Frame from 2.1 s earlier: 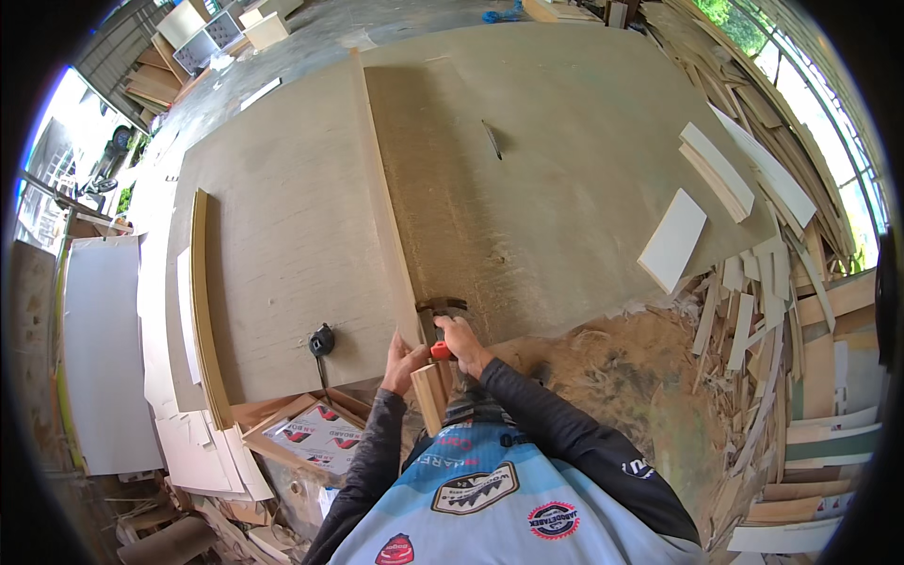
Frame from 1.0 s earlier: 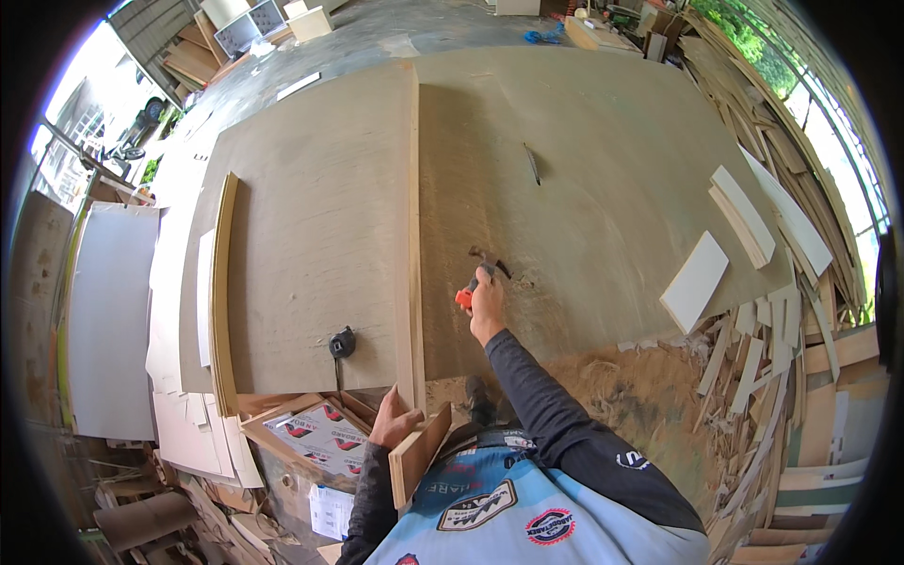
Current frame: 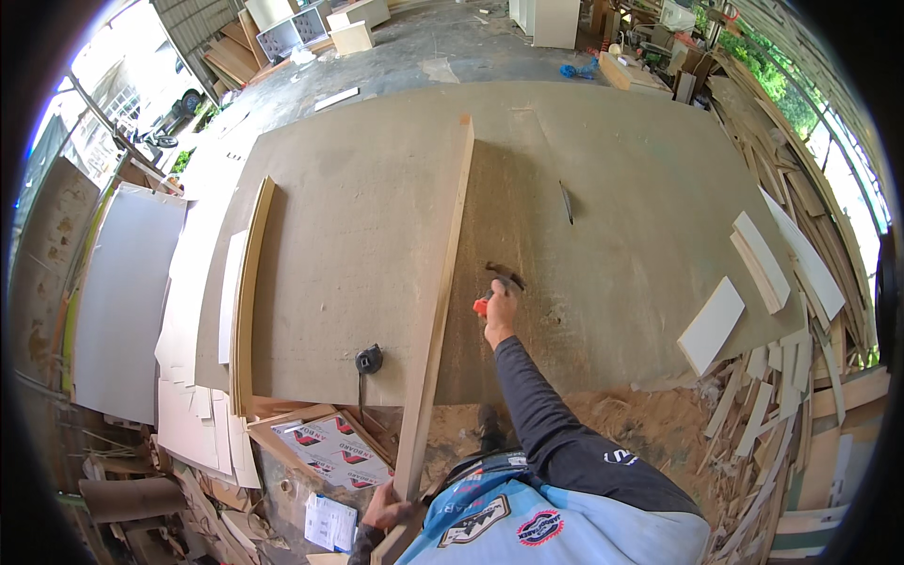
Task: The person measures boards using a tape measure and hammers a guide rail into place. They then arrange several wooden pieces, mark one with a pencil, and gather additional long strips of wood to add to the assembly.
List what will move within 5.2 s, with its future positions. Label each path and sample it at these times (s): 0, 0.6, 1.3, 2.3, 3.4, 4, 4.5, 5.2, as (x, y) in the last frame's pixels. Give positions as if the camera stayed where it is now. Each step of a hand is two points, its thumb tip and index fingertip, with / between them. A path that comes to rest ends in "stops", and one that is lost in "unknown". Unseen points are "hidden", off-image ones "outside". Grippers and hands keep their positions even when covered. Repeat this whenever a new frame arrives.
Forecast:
claw hammer with red and black handle: (497, 287) (513, 257) (469, 248) (593, 351) (564, 350) stops
long wooden guide rail: (439, 290) (442, 300) (429, 292) (432, 252) stops
black and yellow tape measure: (369, 360) (369, 360) (369, 360) (369, 360) (514, 368) (657, 386) (660, 379) (657, 378)
left hand: (413, 507)/(413, 482) (410, 540)/(407, 519) (405, 534)/(402, 512) (465, 396)/(448, 368) (528, 368)/(519, 356) (655, 389)/(646, 387) (654, 381)/(648, 381) (651, 378)/(646, 381)
right hand: (496, 278)/(489, 289) (507, 245)/(500, 252) (463, 243)/(459, 253) (592, 353)/(592, 362) (537, 372)/(530, 344) (712, 323)/(711, 325) (719, 292)/(718, 294) (719, 291)/(717, 294)

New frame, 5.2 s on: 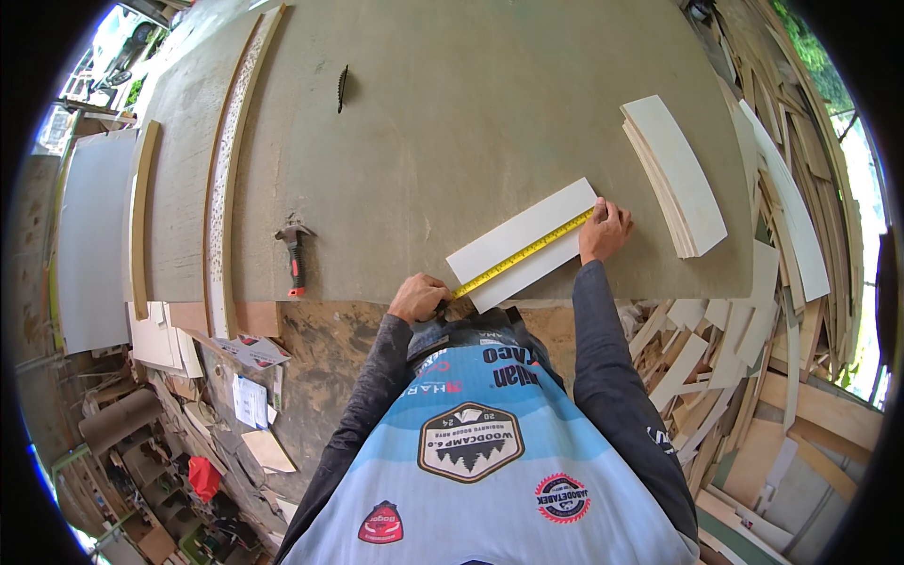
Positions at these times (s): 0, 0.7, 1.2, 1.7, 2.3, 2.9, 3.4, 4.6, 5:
long wooden guide rail: (225, 167) (225, 167) (225, 167) (225, 167) (225, 167) (236, 135) stops
black and yellow tape measure: (441, 299) (442, 299) (446, 284) (387, 214) (444, 110) (401, 100) stops
white rectangular board: (524, 243) (525, 244) (525, 247) (552, 242) stops
left hand: (446, 296)/(447, 297) (446, 293)/(446, 296) (456, 280)/(456, 278) (380, 204)/(376, 202) (281, 181)/(263, 179) (248, 255)/(211, 234) stops
right hand: (601, 201)/(600, 204) (604, 201)/(604, 206) (590, 186)/(602, 179) (381, 220)/(382, 195) (440, 122)/(439, 109) (399, 113)/(400, 103) stops

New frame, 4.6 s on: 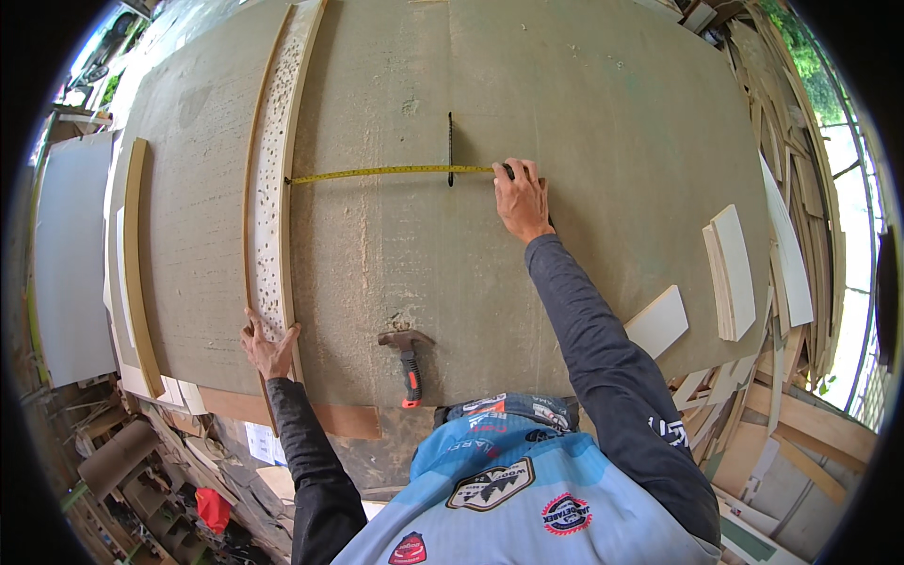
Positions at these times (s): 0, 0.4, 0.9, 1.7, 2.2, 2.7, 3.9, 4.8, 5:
claw hammer with red and black handle: (408, 364) (408, 364) (408, 364) (408, 364) (408, 364) (408, 364) (258, 176) (296, 123) (282, 81)
long wooden guide rail: (270, 172) (271, 173) (268, 174) (272, 203) (284, 193) stops
black and yellow tape measure: (508, 172) (509, 173) (507, 172) (499, 273) (242, 327) (227, 341) stops
left hand: (296, 331)/(246, 306) (295, 332)/(246, 306) (295, 331)/(245, 306) (305, 317)/(250, 296) (315, 323)/(274, 293) (319, 313)/(264, 294) (327, 319)/(278, 290) (329, 324)/(282, 295) (328, 327)/(282, 297)
right hand: (498, 184)/(497, 168) (498, 184)/(497, 169) (497, 183)/(496, 167) (481, 271)/(502, 236) (255, 336)/(233, 318) (362, 321)/(377, 301) (287, 187)/(309, 178) (306, 130)/(328, 134) (291, 91)/(310, 94)

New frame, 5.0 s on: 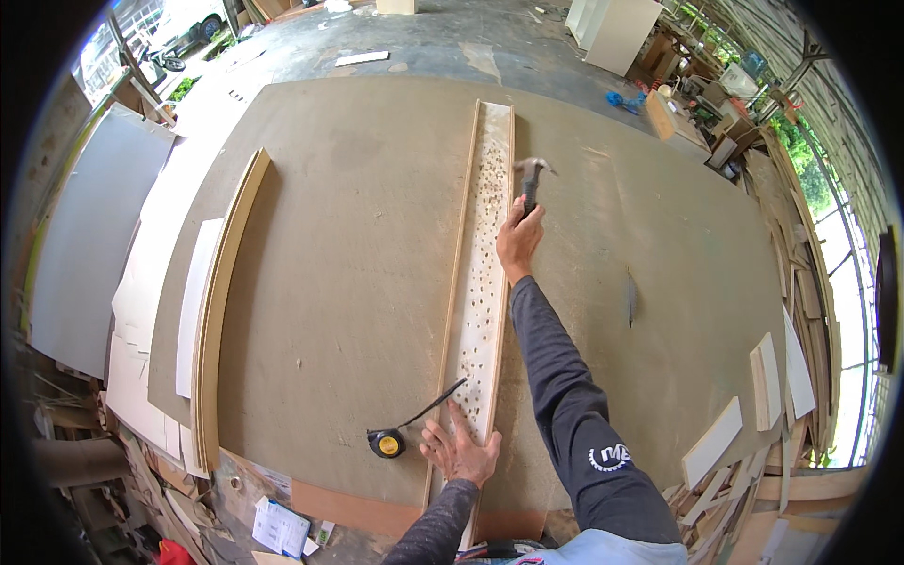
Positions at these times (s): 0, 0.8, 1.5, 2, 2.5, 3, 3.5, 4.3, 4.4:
claw hammer with red and black handle: (528, 191) (531, 212) (492, 464) (474, 478) (475, 455) (463, 444) stops
left hand: (495, 438)/(448, 403) (500, 433)/(452, 399) (477, 490)/(423, 460) (475, 487)/(426, 460) (471, 486)/(422, 460) (438, 472)/(411, 450) (464, 466)/(448, 453) (656, 466)/(669, 425) (658, 467)/(670, 424)
right hand: (514, 200)/(523, 210) (518, 226)/(529, 233) (491, 471)/(502, 459) (476, 481)/(491, 470) (473, 467)/(487, 452) (480, 485)/(482, 476) (616, 515)/(614, 514) (641, 521)/(639, 520) (648, 520)/(645, 518)

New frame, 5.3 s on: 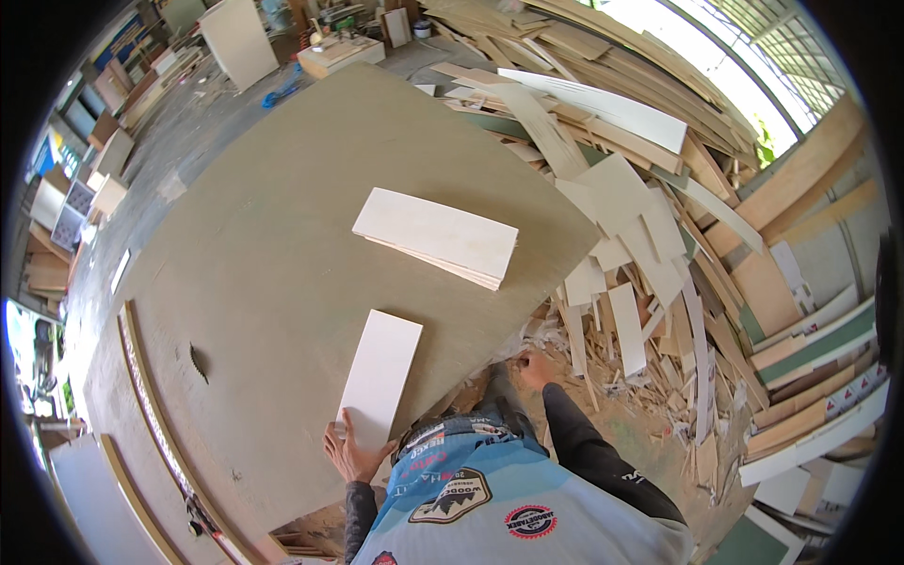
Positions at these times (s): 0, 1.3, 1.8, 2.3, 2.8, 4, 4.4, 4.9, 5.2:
white rectangular board: (380, 379) (408, 274) (409, 264) (407, 274) (403, 279) (435, 266) (422, 270) (414, 270) (423, 280)
stack of white plywood boards: (436, 236) (434, 236) (436, 245) (433, 255) (431, 254) (491, 213) (453, 237) (440, 248) (451, 261)
left hand: (393, 446)/(341, 410) (438, 308)/(439, 307) (460, 294)/(424, 299) (472, 330)/(416, 311) (473, 327)/(439, 317) (483, 331)/(440, 298) (462, 324)/(416, 302) (442, 307)/(421, 303) (439, 304)/(439, 315)
right hand: (518, 362)/(518, 363) (487, 246)/(491, 230) (478, 280)/(485, 262) (471, 298)/(483, 277) (465, 296)/(472, 280) (524, 252)/(523, 250) (488, 265)/(482, 261) (472, 283)/(464, 274) (490, 285)/(481, 284)

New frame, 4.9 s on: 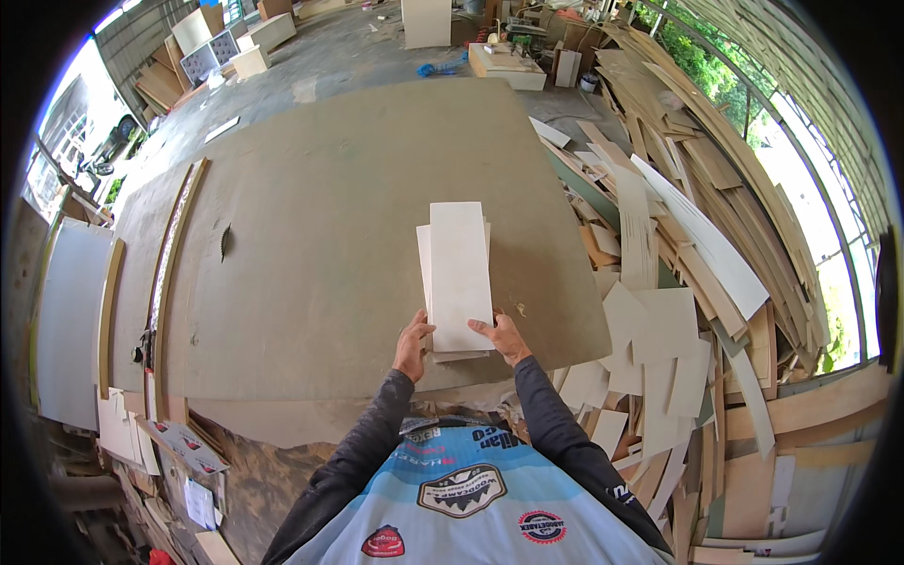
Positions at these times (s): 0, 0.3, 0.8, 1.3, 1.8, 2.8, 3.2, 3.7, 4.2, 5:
stack of white plywood boards: (459, 278) (459, 294) (467, 298) (501, 299) (491, 295) (490, 290) (488, 288) (486, 286) stops
left hand: (431, 328)/(422, 314) (428, 324)/(427, 333) (457, 325)/(437, 341) (500, 388)/(475, 327) (491, 377)/(466, 317) (497, 373)/(501, 330) (493, 370)/(497, 324) (508, 370)/(511, 335) (499, 365)/(502, 333) (493, 358)/(503, 320)
right hand: (470, 325)/(472, 314) (484, 337)/(481, 332) (490, 346)/(500, 333) (522, 342)/(518, 329) (510, 338)/(505, 320) (502, 374)/(502, 340) (500, 370)/(500, 339) (499, 366)/(500, 337) (493, 363)/(497, 328) (490, 361)/(502, 332)

